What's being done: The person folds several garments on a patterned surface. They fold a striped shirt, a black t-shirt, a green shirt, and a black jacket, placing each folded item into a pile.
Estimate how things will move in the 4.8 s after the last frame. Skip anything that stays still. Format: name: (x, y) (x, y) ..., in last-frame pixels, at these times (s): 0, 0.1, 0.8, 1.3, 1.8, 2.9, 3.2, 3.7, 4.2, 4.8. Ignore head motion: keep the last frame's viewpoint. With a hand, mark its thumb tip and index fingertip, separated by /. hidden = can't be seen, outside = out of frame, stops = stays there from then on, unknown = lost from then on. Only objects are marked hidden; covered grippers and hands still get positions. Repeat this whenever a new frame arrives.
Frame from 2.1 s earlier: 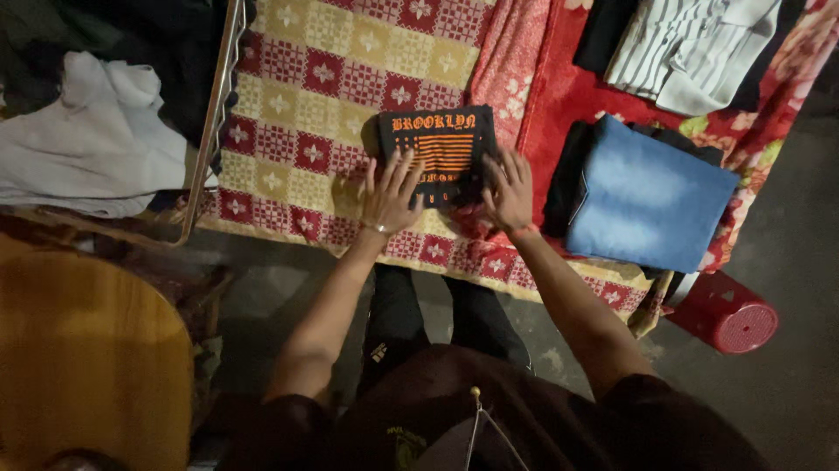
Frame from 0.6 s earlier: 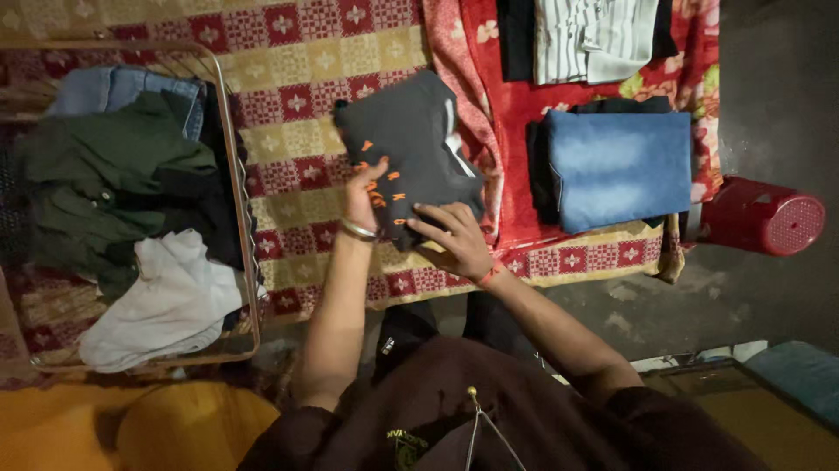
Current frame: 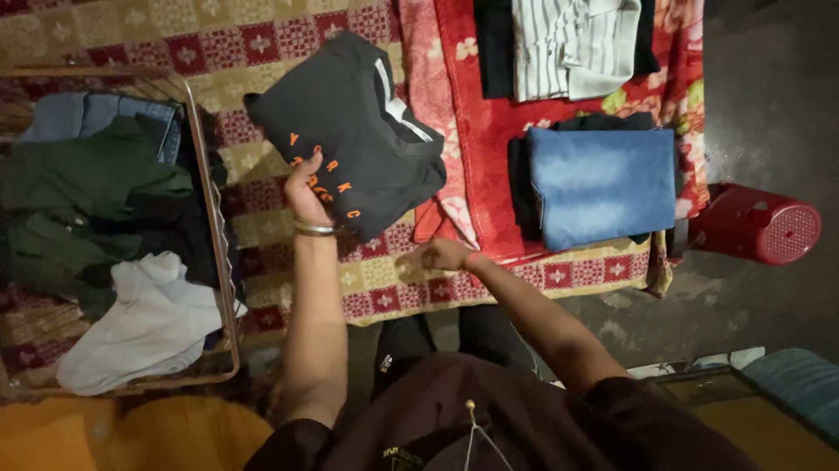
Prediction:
black t-shirt with orange print: (351, 135) (385, 125) (434, 57) (463, 45) (590, 80) hidden hidden hidden hidden hidden
white striped shirt: (574, 44) (574, 44) (572, 38) (603, 38) outside (591, 10) (509, 71) stops
green polo shirt: (81, 203) (81, 203) (81, 203) (81, 203) (81, 203) (81, 203) (81, 203) (81, 203) (81, 203) (97, 165)
left hand: (315, 159)/(318, 137) (350, 145)/(349, 125) (412, 72)/(413, 56) (446, 58)/(446, 40) (589, 22)/(614, 26) (517, 32)/(508, 36) (473, 51)/(470, 53) (389, 175)/(386, 167) (257, 249)/(252, 238) (131, 208)/(102, 182)
right hand: (423, 259)/(416, 254) (447, 214)/(434, 211) (520, 63)/(558, 11) (599, 59)/(609, 43) (646, 33)/outside (603, 69)/(617, 72) (615, 74)/(639, 77) (433, 166)/(434, 153) (291, 225)/(289, 213) (224, 276)/(228, 260)

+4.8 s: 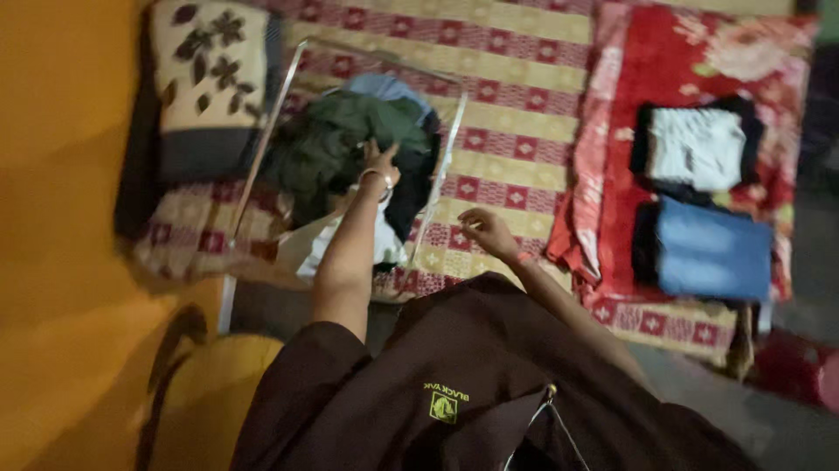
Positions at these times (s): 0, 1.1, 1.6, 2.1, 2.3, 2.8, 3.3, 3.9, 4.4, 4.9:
green polo shirt: (343, 141) (590, 177) (619, 134) (719, 136) (643, 188) (550, 234) (534, 246) (535, 223) (532, 230) (536, 233)
left hand: (396, 165)/(397, 139) (814, 184)/outside unknown
right hand: (463, 227)/(464, 220) (593, 233)/(601, 200) (808, 189)/(814, 172) outside (788, 295)/(797, 285) (615, 350)/(613, 344) (612, 336)/(611, 324) (622, 280)/(633, 280) (635, 300)/(638, 300) (623, 269)/(631, 253)

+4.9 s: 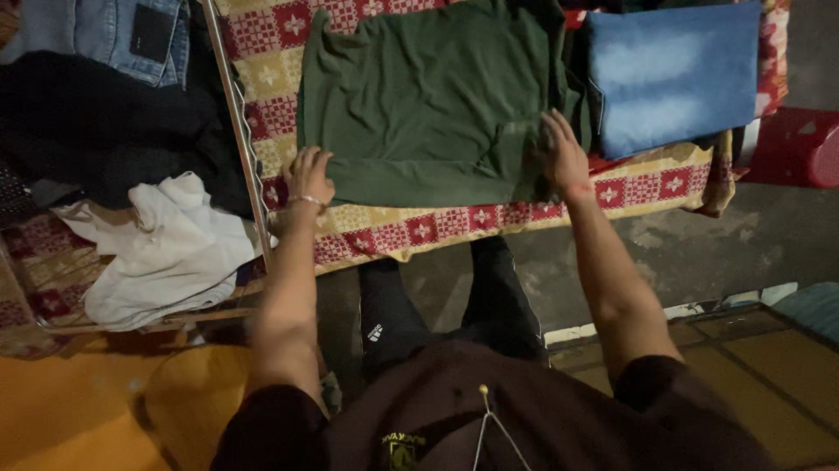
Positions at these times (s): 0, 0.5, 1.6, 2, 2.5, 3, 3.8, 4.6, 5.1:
green polo shirt: (437, 107) (426, 87) (434, 81) (437, 69) (434, 75) (435, 78) (424, 81) (432, 121) (434, 101)
left hand: (325, 184)/(324, 151) (306, 153)/(298, 136) (312, 13)/outside (307, 46)/(297, 23) (304, 31)/(291, 14) (314, 19)/(303, 3) (293, 54)/(290, 42) (325, 134)/(314, 114) (322, 59)/(314, 43)
right hand: (539, 152)/(548, 124) (528, 93)/(532, 64) outside outside (538, 22)/(530, 12) (493, 42)/(503, 9) (508, 47)/(504, 32) (510, 90)/(518, 64) (525, 82)/(525, 68)

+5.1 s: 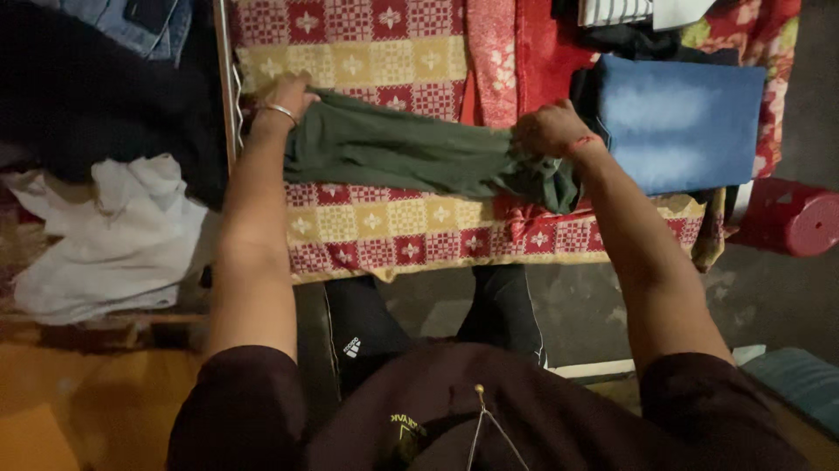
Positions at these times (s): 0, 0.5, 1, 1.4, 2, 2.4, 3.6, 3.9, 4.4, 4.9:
green polo shirt: (426, 150) (424, 104) (408, 88) (432, 94) (472, 125) (475, 122) (449, 131) (450, 123) (523, 90) (609, 58)
left hand: (315, 97)/(308, 80) (377, 77)/(372, 45) (281, 80)/(275, 105) (311, 68)/(303, 68) (416, 120)/(397, 88) (370, 111)/(364, 101) (430, 131)/(395, 108) (438, 117)/(423, 82) (517, 145)/(555, 149) (541, 28)/(569, 28)
right hand: (519, 143)/(519, 129) (571, 99)/(577, 98) (414, 105)/(424, 81) (329, 61)/(328, 46) (466, 153)/(460, 154) (364, 86)/(411, 80) (483, 143)/(501, 135) (494, 138)/(510, 138) (582, 96)/(543, 66) (707, 80)/(684, 38)

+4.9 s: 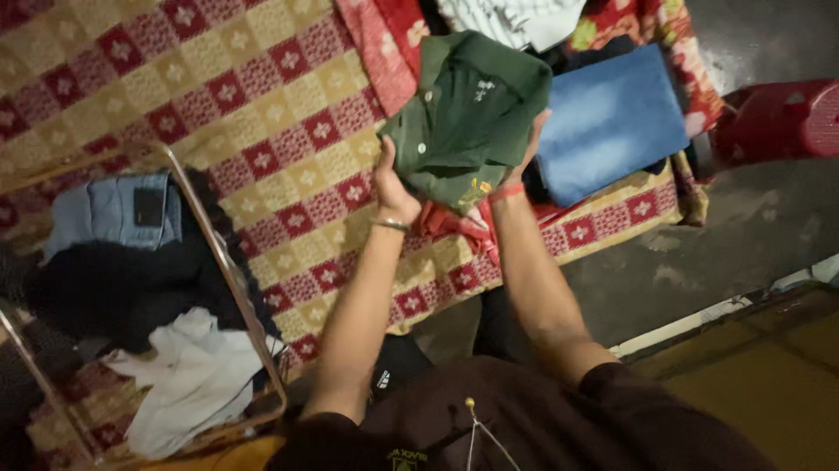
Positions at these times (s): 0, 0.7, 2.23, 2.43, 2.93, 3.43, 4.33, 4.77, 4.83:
green polo shirt: (465, 118) (423, 83) stops
black jacket: (125, 290) (125, 290) (88, 387) (137, 374) (248, 187) (285, 47) (305, 213) stops
left hand: (384, 139)/(416, 118) (426, 113)/(442, 127) (165, 431)/(154, 424) (119, 409)/(88, 402) outside outside (289, 349)/(291, 340) (153, 442)/outside (138, 455)/outside
right hand: (549, 106)/(519, 77) (532, 116)/(531, 114) (113, 398)/(122, 390) (65, 455)/(59, 446) (345, 120)/(347, 136) (537, 49)/(496, 25) (434, 298)/(434, 292) (394, 304)/(391, 298) (372, 309)/(368, 304)

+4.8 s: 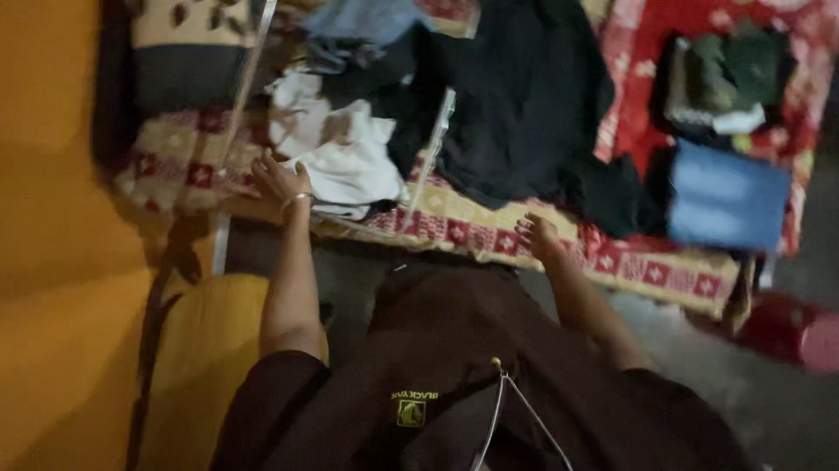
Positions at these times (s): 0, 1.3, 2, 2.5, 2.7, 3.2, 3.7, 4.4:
black jacket: (524, 105) (524, 105) (524, 105) (524, 105) (524, 105) (569, 151) (574, 155) (575, 199)
metal wire basket: (347, 105) (346, 91) (333, 94) (329, 110) stops
left hand: (297, 160)/(262, 150) (261, 78)/(247, 88) (244, 89)/(223, 75) (432, 190)/(431, 178) (463, 218)/(460, 206) (494, 199)/(461, 174) (513, 222)/(500, 207) (501, 240)/(518, 233)
right hand: (527, 207)/(517, 206) (411, 128)/(408, 136) (396, 157)/(403, 161) (519, 234)/(523, 235) (549, 265)/(548, 264) (559, 277)/(555, 278) (564, 240)/(554, 241) (624, 254)/(608, 253)

